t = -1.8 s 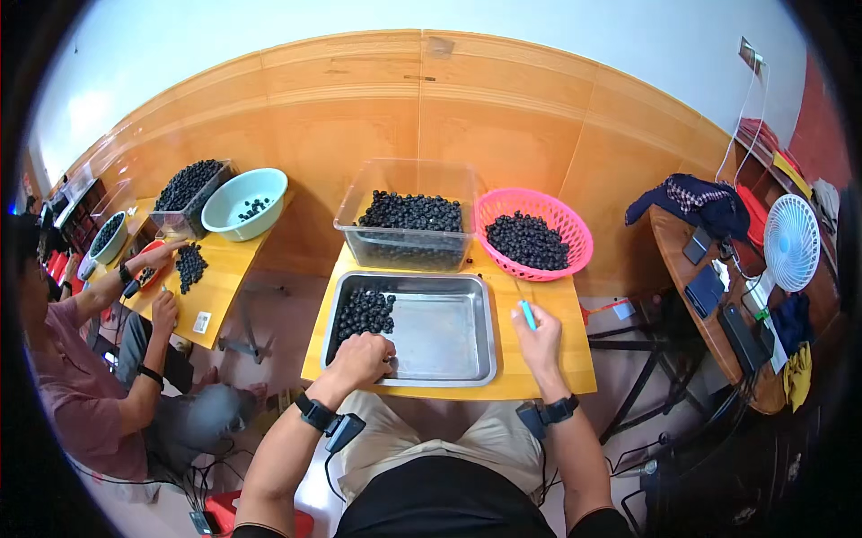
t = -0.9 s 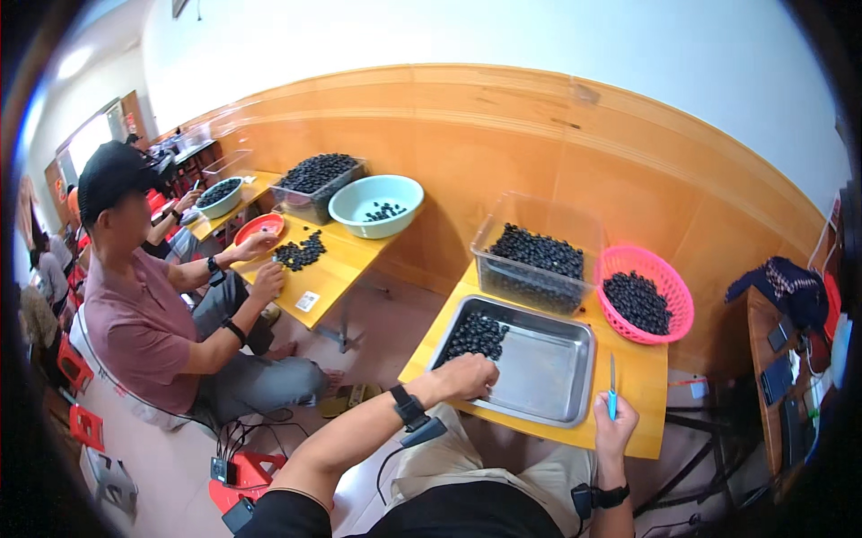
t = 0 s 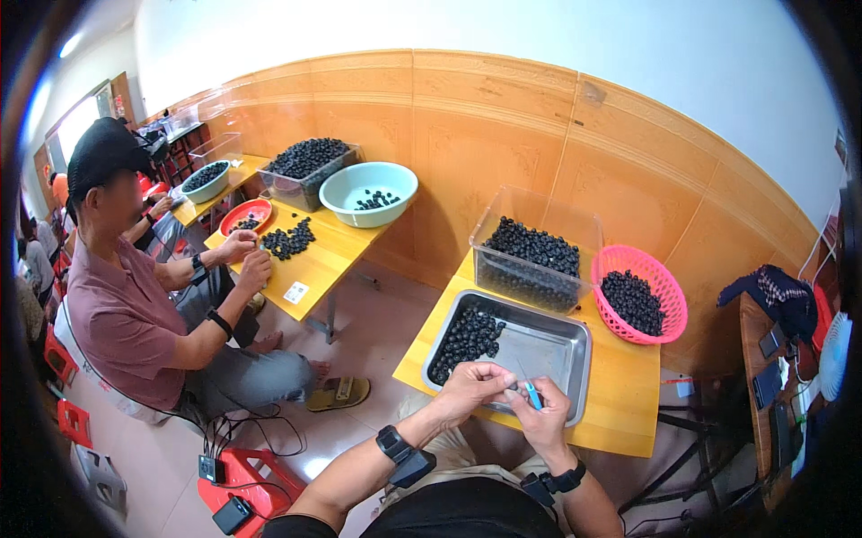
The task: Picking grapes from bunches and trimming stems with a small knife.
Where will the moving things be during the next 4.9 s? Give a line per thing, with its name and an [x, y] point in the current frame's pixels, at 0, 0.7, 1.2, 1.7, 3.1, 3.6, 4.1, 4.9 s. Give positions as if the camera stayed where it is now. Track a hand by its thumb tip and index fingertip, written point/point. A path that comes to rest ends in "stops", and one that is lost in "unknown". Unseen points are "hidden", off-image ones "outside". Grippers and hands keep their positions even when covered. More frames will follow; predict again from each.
small knife with turquoise handle: [529, 385] [522, 393] [520, 400] [540, 387] [517, 414] [519, 415] [534, 407] [620, 330]
dark grape: [515, 386] [512, 395] [510, 403] [513, 406] [508, 402] [508, 400] [508, 408] hidden
left hand: [510, 378]/[514, 382] [504, 390]/[511, 393] [501, 398]/[511, 398] [503, 401]/[513, 400] [495, 402]/[504, 397] [496, 401]/[504, 395] [500, 404]/[508, 402] [487, 392]/[486, 378]
right hand: [509, 394]/[520, 390] [511, 403]/[518, 389] [507, 411]/[513, 399] [526, 402]/[527, 394] [518, 426]/[526, 407] [518, 428]/[527, 407] [531, 418]/[538, 401] [613, 339]/[624, 327]

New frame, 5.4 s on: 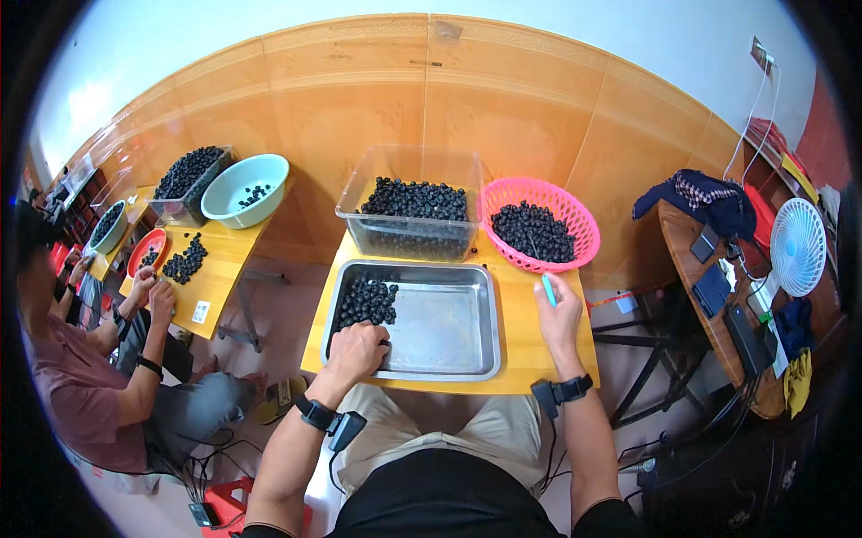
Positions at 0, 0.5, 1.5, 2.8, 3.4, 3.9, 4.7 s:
small knife with turquoise handle: [544, 277] [510, 324] [445, 355] [439, 355] [447, 345] [517, 270] [469, 347]
dark grape: hidden hidden [405, 345] [402, 362] hidden hidden hidden
left hand: [384, 347]/[385, 340] [403, 347]/[399, 344] [396, 345]/[402, 338] [389, 360]/[401, 361] [415, 365]/[420, 364] [388, 344]/[385, 334] [413, 340]/[415, 333]
right hand: [538, 285]/[545, 276] [501, 333]/[507, 323] [444, 368]/[448, 352] [440, 370]/[443, 350] [448, 357]/[451, 336] [514, 280]/[525, 266] [468, 357]/[472, 342]

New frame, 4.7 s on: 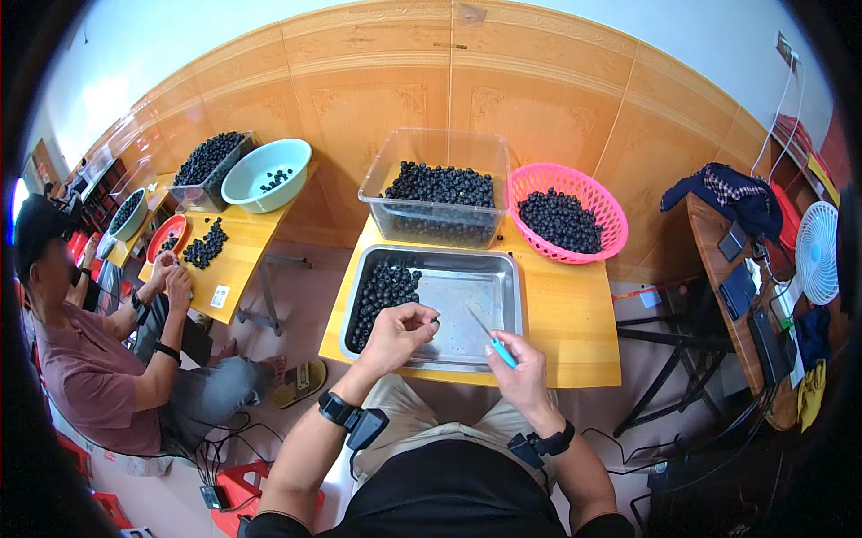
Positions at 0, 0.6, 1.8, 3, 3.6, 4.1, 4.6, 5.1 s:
small knife with turquoise handle: [492, 338] [462, 349] [477, 340] [538, 274] [521, 328] [486, 336] [454, 347] [448, 351]
dark grape: [434, 323] [435, 335] [431, 350] hidden hidden hidden hidden hidden
dark grape: hidden hidden hidden hidden hidden [436, 320] [437, 336] [437, 339]
left hand: [434, 328]/[436, 321] [424, 337]/[430, 328] [420, 352]/[428, 347] [410, 320]/[409, 311] [417, 309]/[422, 306] [433, 323]/[433, 322] [423, 331]/[430, 329] [426, 340]/[433, 334]
right hand: [490, 348]/[495, 332] [463, 362]/[468, 345] [477, 352]/[482, 334] [534, 281]/[546, 268] [513, 337]/[520, 321] [482, 348]/[487, 334] [452, 361]/[454, 345] [451, 363]/[455, 343]

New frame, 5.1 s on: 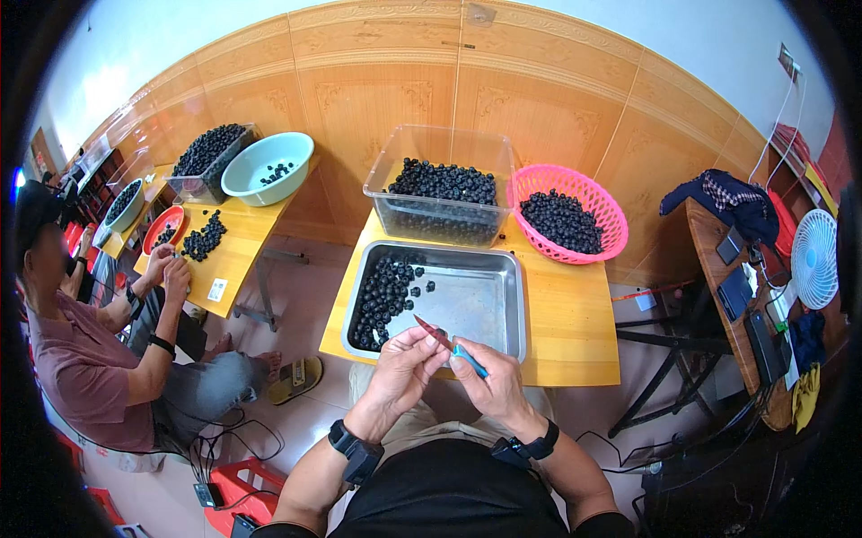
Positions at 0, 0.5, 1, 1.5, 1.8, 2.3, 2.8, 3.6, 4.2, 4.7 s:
small knife with turquoise handle: [453, 347] [450, 350] [453, 349] [458, 350] [443, 365] [579, 222] [541, 314] [469, 331] [465, 341] [455, 354]
dark grape: [440, 335] [438, 337] [428, 349] [430, 351] hidden hidden hidden hidden hidden hidden
dark grape: hidden hidden hidden hidden hidden hidden hidden [463, 332] [455, 344] [442, 341]
left hand: [430, 336]/[436, 330] [426, 340]/[433, 335] [418, 350]/[424, 341] [420, 354]/[425, 346] [432, 366]/[436, 355] [434, 330]/[429, 321] [434, 293]/[430, 287] [454, 330]/[464, 330] [445, 341]/[460, 344] [427, 338]/[441, 335]
right hand: [456, 359]/[459, 339] [453, 362]/[459, 341] [458, 360]/[465, 339] [451, 364]/[455, 338] [443, 378]/[442, 352] [569, 233]/[581, 222] [533, 320]/[542, 305] [461, 342]/[463, 322] [454, 358]/[459, 337] [459, 365]/[463, 345]

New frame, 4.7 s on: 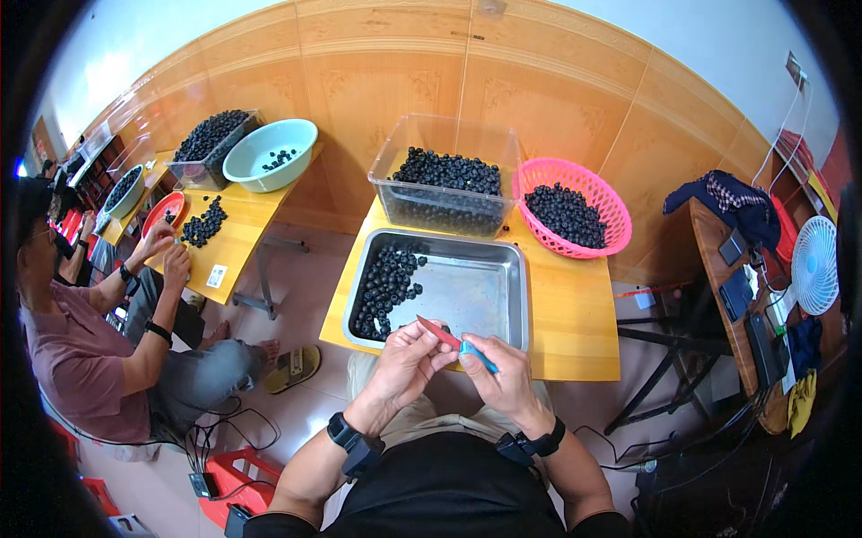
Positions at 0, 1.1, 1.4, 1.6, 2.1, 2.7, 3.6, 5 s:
small knife with turquoise handle: [459, 344] [450, 356] [449, 358] [464, 348] [454, 353] [556, 229] [538, 312] [459, 342]
dark grape: [446, 331] [436, 343] [437, 345] [437, 352] [437, 355] hidden hidden hidden
left hand: [431, 328]/[444, 326] [422, 343]/[434, 338] [422, 347]/[434, 341] [423, 348]/[435, 346] [422, 351]/[431, 349] [432, 349]/[431, 349] [419, 289]/[417, 289] [428, 331]/[433, 323]
right hand: [463, 356]/[467, 336] [454, 369]/[458, 344] [455, 369]/[459, 344] [464, 362]/[468, 339] [451, 369]/[458, 341] [550, 246]/[561, 233] [529, 319]/[531, 314] [461, 355]/[465, 336]

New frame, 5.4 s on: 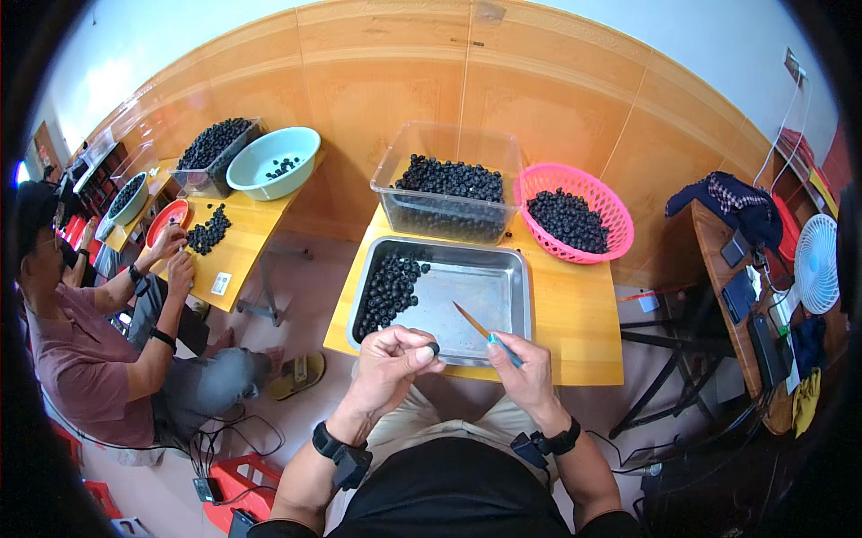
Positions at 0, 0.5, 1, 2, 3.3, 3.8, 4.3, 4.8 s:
small knife with turquoise handle: [489, 336] [458, 363] [470, 353] [568, 227] [465, 343] [458, 351] [462, 352] [460, 364]
dark grape: hidden hidden hidden hidden [440, 323] [436, 336] [440, 348] [454, 375]
left hand: [424, 355]/[425, 346] [427, 355]/[429, 344] [430, 357]/[432, 351] [416, 317]/[416, 306] [429, 324]/[437, 315] [425, 338]/[430, 339] [427, 347]/[431, 342] [446, 371]/[445, 361]
right hand: [487, 348]/[488, 335] [462, 379]/[464, 355] [466, 370]/[471, 344] [565, 236]/[577, 223] [467, 355]/[469, 340] [463, 362]/[466, 344] [462, 367]/[464, 341] [457, 378]/[455, 376]

